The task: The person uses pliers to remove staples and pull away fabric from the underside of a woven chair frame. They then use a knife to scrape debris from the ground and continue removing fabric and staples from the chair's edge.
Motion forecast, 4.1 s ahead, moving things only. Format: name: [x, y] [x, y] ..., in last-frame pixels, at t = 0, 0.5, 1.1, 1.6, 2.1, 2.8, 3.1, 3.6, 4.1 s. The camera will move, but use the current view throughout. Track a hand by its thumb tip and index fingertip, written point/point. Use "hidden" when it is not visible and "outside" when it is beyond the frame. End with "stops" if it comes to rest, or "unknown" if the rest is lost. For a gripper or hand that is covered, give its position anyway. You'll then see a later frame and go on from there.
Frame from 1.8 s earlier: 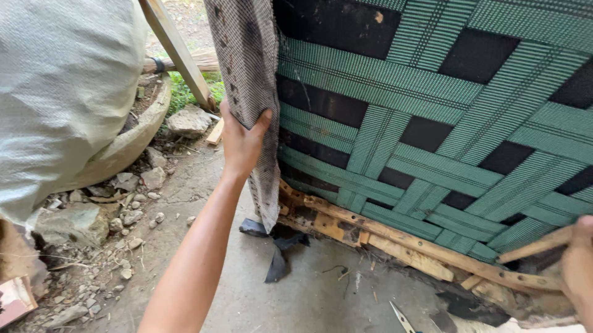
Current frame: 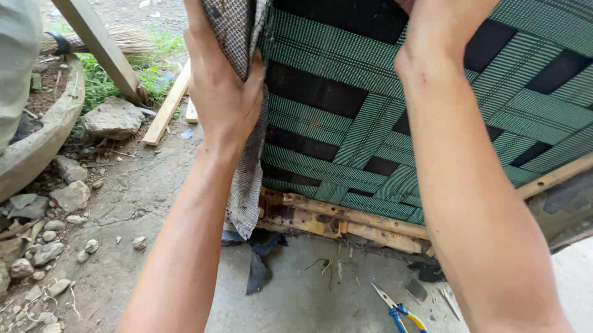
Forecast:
blue and yellow needle-nose pliers: [397, 309] [397, 309] [397, 309] [397, 309] [403, 311] [422, 37] [415, 48] [418, 48] [466, 41]
gray woven upholstery fabric: [248, 111] [252, 108] [248, 125] [231, 141] [247, 132] [252, 118] stops
left hand: [250, 55]/[187, 6] [250, 60]/outside [235, 71]/[190, 26] [218, 70]/[210, 67] [239, 67]/[187, 16] [245, 59]/[189, 15] [248, 60]/[194, 10] [246, 60]/[190, 10] [245, 58]/[188, 8]

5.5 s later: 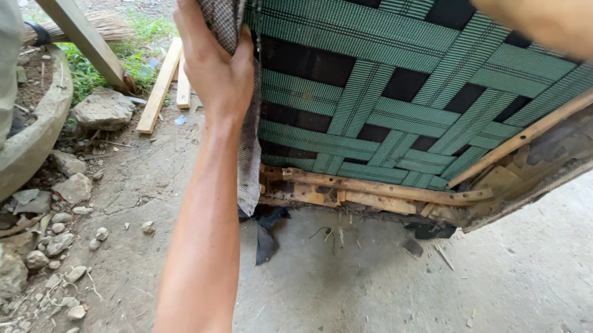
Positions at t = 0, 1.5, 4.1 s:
blue and yellow needle-nose pliers: hidden [371, 258] outside
gray woven upholstery fabric: [250, 106] [243, 98] [223, 63]
left hand: [240, 32]/outside outside outside
right hand: [459, 25]/outside [371, 271]/[360, 266] outside

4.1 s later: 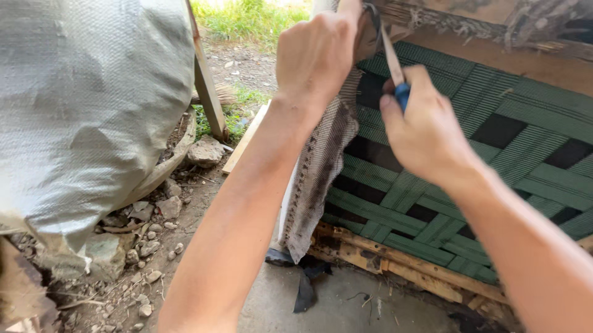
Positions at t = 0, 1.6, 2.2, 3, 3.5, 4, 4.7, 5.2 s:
blue and yellow needle-nose pliers: [400, 85] [412, 74] [357, 62] [345, 78] [394, 157] outside outside outside
gray woven upholstery fabric: [322, 153] [319, 161] [310, 165] [294, 170] [303, 208] [307, 226] stops
small black fabric scrap: [372, 20] [358, 290] stops
left hand: [348, 17]/[345, 13] [355, 20]/[351, 19] [341, 23]/[340, 31] [331, 33]/[346, 39] unknown
right hand: [385, 97]/[394, 88] [392, 62]/[398, 70] [338, 76]/[339, 69] [327, 87]/[327, 72] [386, 179]/[373, 156] outside outside outside

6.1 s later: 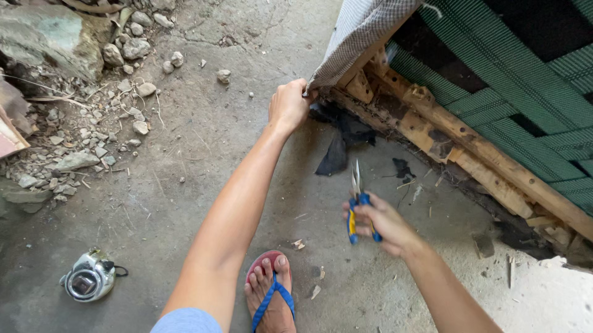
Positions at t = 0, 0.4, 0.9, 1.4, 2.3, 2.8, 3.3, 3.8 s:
blue and yellow needle-nose pliers: [359, 200] [339, 142] [340, 140] [337, 144] [365, 123] [343, 129] [352, 160] [384, 153]
gray woven upholstery fabric: [361, 37] [379, 44] [400, 46] [402, 40] stops
long torn black fabric strip: [339, 137] [339, 137] [339, 137] [343, 118] [333, 113] [327, 114] [325, 141] [332, 196]
left hand: [314, 93]/[309, 92] [313, 111]/[311, 108] [324, 119]/[320, 116] [338, 115]/[343, 120] [326, 121]/[326, 123] [315, 110]/[319, 104] [312, 123]/[298, 104] [328, 198]/[328, 192]
right hand: [356, 207]/[350, 193] [341, 148]/[331, 142] [338, 130]/[330, 135] [339, 130]/[330, 142] [359, 134]/[371, 132] [351, 132]/[329, 132] [349, 171]/[350, 173] [381, 171]/[393, 144]

